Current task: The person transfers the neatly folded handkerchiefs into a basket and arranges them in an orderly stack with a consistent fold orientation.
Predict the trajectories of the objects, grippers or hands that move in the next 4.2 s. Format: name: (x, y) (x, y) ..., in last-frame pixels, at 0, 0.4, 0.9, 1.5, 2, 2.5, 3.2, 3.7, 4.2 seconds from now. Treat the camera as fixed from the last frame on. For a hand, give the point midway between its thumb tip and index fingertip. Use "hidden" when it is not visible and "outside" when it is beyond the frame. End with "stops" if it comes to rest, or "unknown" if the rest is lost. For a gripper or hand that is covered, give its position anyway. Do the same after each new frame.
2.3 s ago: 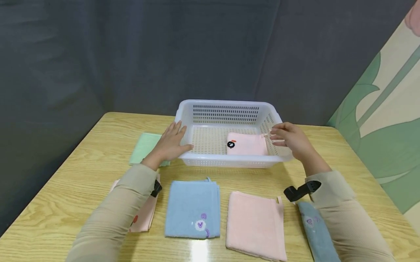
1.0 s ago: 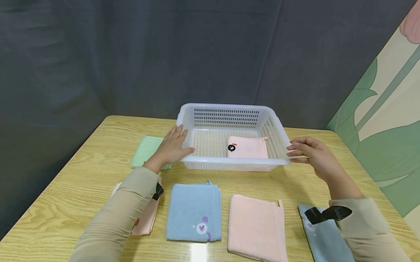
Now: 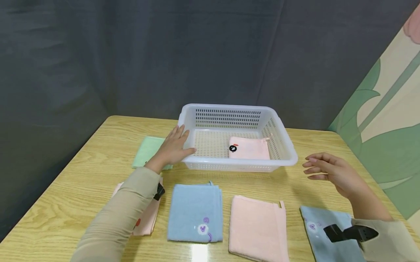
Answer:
right hand: (313, 161) (320, 168) (336, 179) (343, 190) (352, 199) (358, 208) (359, 212) (350, 221) (350, 222)

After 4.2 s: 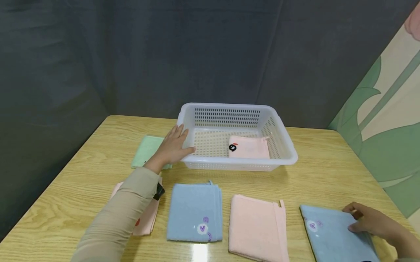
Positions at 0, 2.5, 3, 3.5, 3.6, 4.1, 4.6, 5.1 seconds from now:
blue handkerchief with purple bear: (338, 237) hidden (331, 220) (326, 202) (324, 198) (316, 189) (315, 184) (312, 175)

